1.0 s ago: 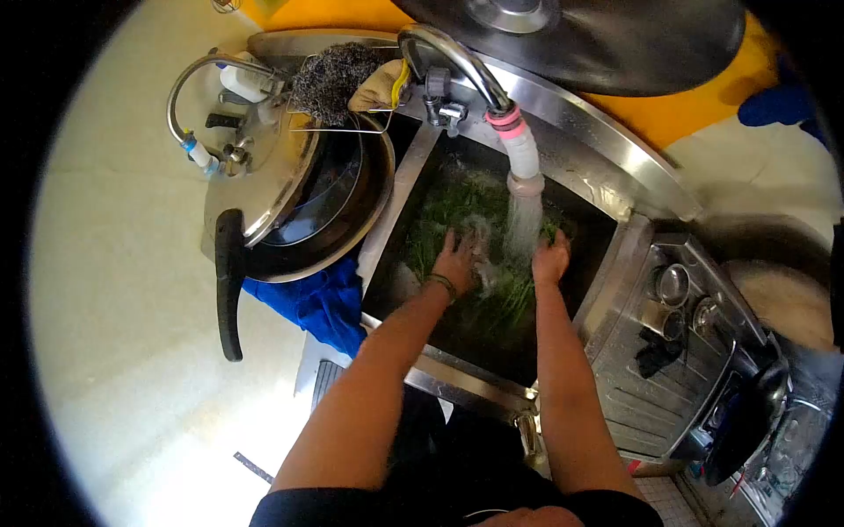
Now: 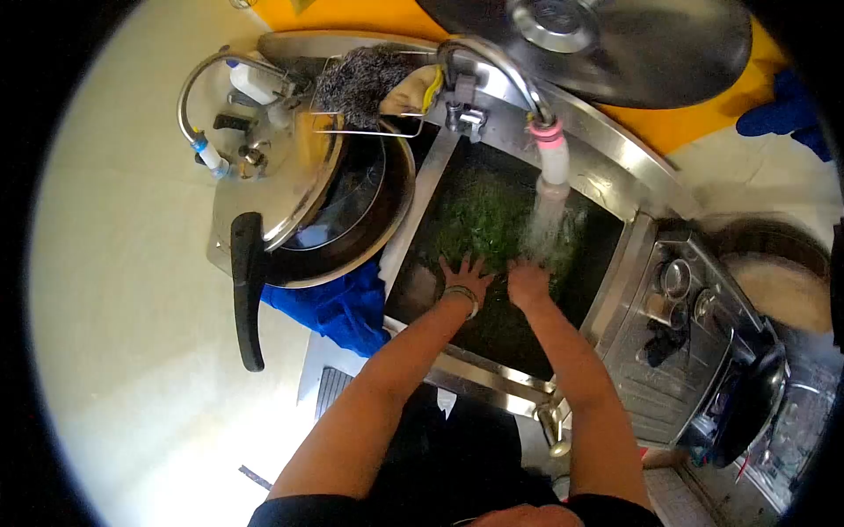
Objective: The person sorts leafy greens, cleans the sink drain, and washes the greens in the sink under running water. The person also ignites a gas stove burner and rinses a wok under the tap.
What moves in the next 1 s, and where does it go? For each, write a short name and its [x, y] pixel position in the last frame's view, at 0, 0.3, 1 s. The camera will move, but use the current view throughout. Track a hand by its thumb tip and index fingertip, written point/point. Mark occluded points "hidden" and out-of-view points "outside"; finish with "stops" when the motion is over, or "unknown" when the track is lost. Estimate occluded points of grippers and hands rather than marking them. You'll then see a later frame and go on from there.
left hand: [479, 296]/[488, 267] [469, 297]/[476, 274] [485, 206]/[460, 179]
right hand: [511, 279]/[511, 263] [498, 266]/[496, 245] [542, 214]/[567, 215]

